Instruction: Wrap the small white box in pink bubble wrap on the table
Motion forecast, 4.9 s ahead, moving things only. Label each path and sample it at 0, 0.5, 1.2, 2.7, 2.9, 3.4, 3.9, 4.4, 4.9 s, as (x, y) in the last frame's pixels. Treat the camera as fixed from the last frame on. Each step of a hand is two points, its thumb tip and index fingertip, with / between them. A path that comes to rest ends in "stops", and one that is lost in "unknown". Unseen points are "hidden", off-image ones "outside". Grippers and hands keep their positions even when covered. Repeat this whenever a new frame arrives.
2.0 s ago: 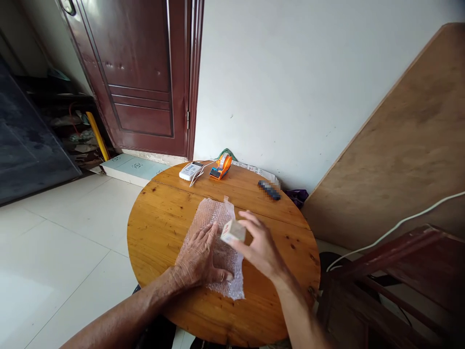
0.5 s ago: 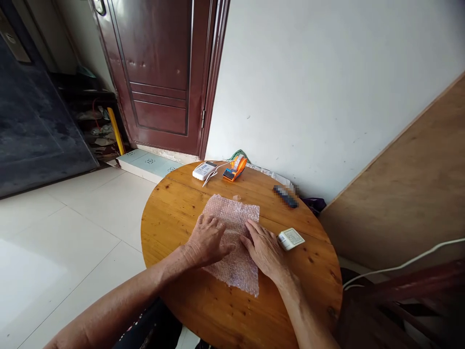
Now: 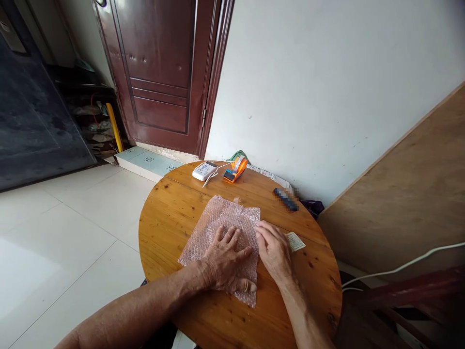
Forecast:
small white box: (295, 241) (279, 233) (246, 222) (228, 233) (228, 232) (228, 233) stops
pink bubble wrap sheet: (224, 244) (224, 244) (224, 244) (224, 244) (225, 248) (230, 242) (233, 230) stops
left hand: (259, 293)/(254, 246) (260, 293)/(253, 247) (213, 228)/(220, 226) (204, 259)/(208, 260) (200, 277)/(201, 278) (206, 254)/(207, 260) (222, 218)/(228, 217) (225, 223)/(223, 223) (223, 224)/(221, 225)
right hand: (261, 232)/(252, 226) (271, 231)/(280, 216) (245, 228)/(247, 209) (227, 243)/(228, 219) (229, 243)/(228, 220) (228, 238)/(229, 224) (242, 233)/(240, 227) (239, 228)/(243, 234) (239, 229)/(243, 235)

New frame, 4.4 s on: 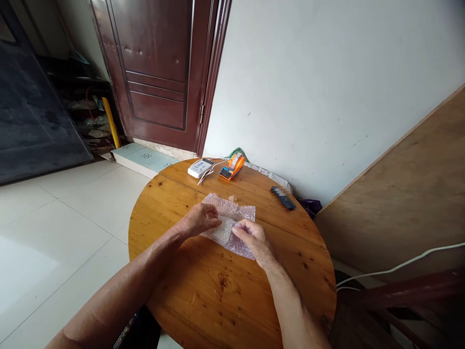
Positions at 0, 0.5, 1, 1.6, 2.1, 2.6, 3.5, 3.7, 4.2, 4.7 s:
small white box: (225, 229) (225, 229) (225, 229) (215, 230) (213, 231) hidden hidden hidden hidden hidden
pink bubble wrap sheet: (228, 227) (228, 229) (226, 228) (217, 220) (218, 218) (231, 217) (233, 227) (234, 224) (227, 219) (228, 216)
left hand: (218, 222)/(216, 221) (216, 223)/(214, 223) (215, 223)/(213, 223) (198, 218)/(194, 212) (198, 223)/(196, 223) (219, 237)/(224, 237) (224, 240)/(224, 242) (224, 241)/(223, 243) (225, 237)/(228, 239) (223, 234)/(226, 231)
right hand: (232, 226)/(236, 233) (232, 228)/(236, 234) (237, 225)/(232, 223) (216, 241)/(212, 229) (213, 241)/(213, 231) (225, 238)/(222, 223) (242, 238)/(242, 234) (240, 231)/(239, 234) (231, 228)/(225, 229) (233, 236)/(221, 220)

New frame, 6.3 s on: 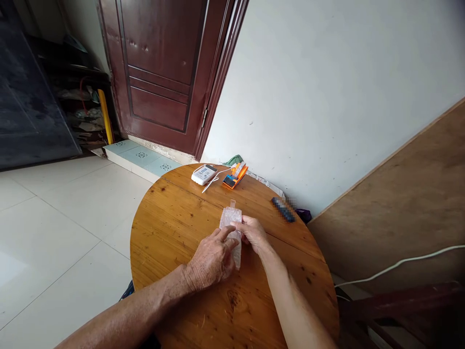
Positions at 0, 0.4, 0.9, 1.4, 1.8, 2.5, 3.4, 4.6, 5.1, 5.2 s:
pink bubble wrap sheet: (232, 233) (232, 232) (232, 245) (231, 257) (231, 257) (226, 254) (227, 250) stops
left hand: (227, 257)/(239, 245) (226, 255)/(238, 245) (225, 250)/(225, 236) (224, 252)/(234, 241) (224, 262)/(236, 241) (226, 241)/(218, 249) (221, 251)/(227, 221) (220, 240)/(224, 227) (219, 240)/(218, 238) (220, 239)/(218, 238)
right hand: (231, 222)/(234, 224) (235, 221)/(235, 221) (238, 242)/(237, 242) (241, 259)/(232, 255) (241, 259)/(231, 254) (231, 252)/(228, 250) (232, 229)/(232, 241) (232, 232)/(228, 237) stops

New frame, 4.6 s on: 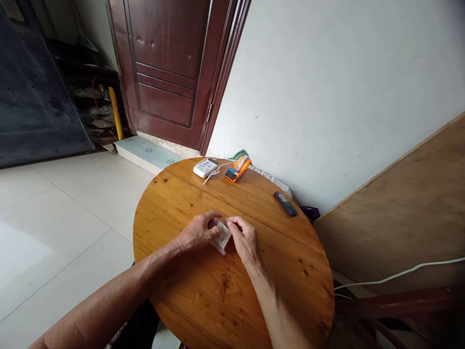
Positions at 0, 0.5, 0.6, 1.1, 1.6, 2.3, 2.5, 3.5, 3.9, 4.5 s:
left hand: (218, 228)/(222, 217) (217, 228)/(217, 226) (218, 227)/(217, 226) (216, 225)/(215, 226) (217, 222)/(217, 226) (217, 224)/(220, 222) (217, 224)/(220, 222) (212, 221)/(215, 218) (217, 224)/(218, 221) (217, 226)/(216, 223)
right hand: (229, 221)/(226, 225) (229, 218)/(226, 225) (229, 218)/(226, 224) (228, 224)/(225, 224) (229, 232)/(220, 229) (230, 234)/(224, 229) (233, 231)/(226, 226) (240, 226)/(234, 222) (232, 217)/(231, 228) (226, 215)/(228, 218)

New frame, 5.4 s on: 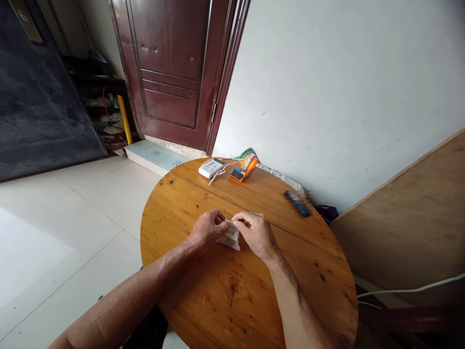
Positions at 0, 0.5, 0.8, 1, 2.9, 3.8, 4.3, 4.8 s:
left hand: (227, 224)/(224, 224) (225, 222)/(225, 222) (226, 224)/(225, 221) (226, 223)/(225, 221) (226, 225)/(228, 215) (225, 226)/(226, 219) (214, 216)/(217, 212) (221, 223)/(224, 218)
right hand: (235, 220)/(232, 225) (231, 233)/(228, 228) (234, 232)/(228, 230) (234, 232)/(228, 232) (238, 182)/(234, 183) (241, 227)/(236, 227) (247, 221)/(245, 215) (244, 215)/(240, 223)

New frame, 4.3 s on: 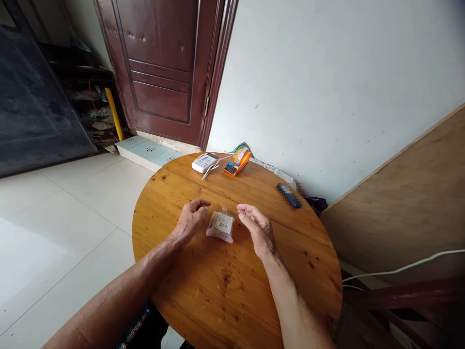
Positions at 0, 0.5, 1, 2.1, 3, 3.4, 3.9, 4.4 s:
left hand: (207, 209)/(211, 206) (215, 216)/(217, 211) (219, 220)/(220, 217) (219, 220)/(220, 215) (216, 219)/(218, 211) (216, 218)/(218, 211) (217, 216)/(217, 212) (219, 219)/(220, 215)
right hand: (240, 213)/(238, 208) (237, 207)/(233, 216) (225, 203)/(227, 208) (228, 215)/(228, 219) (226, 223)/(221, 224) (233, 217)/(227, 219) (234, 213)/(231, 209) (228, 206)/(229, 198)

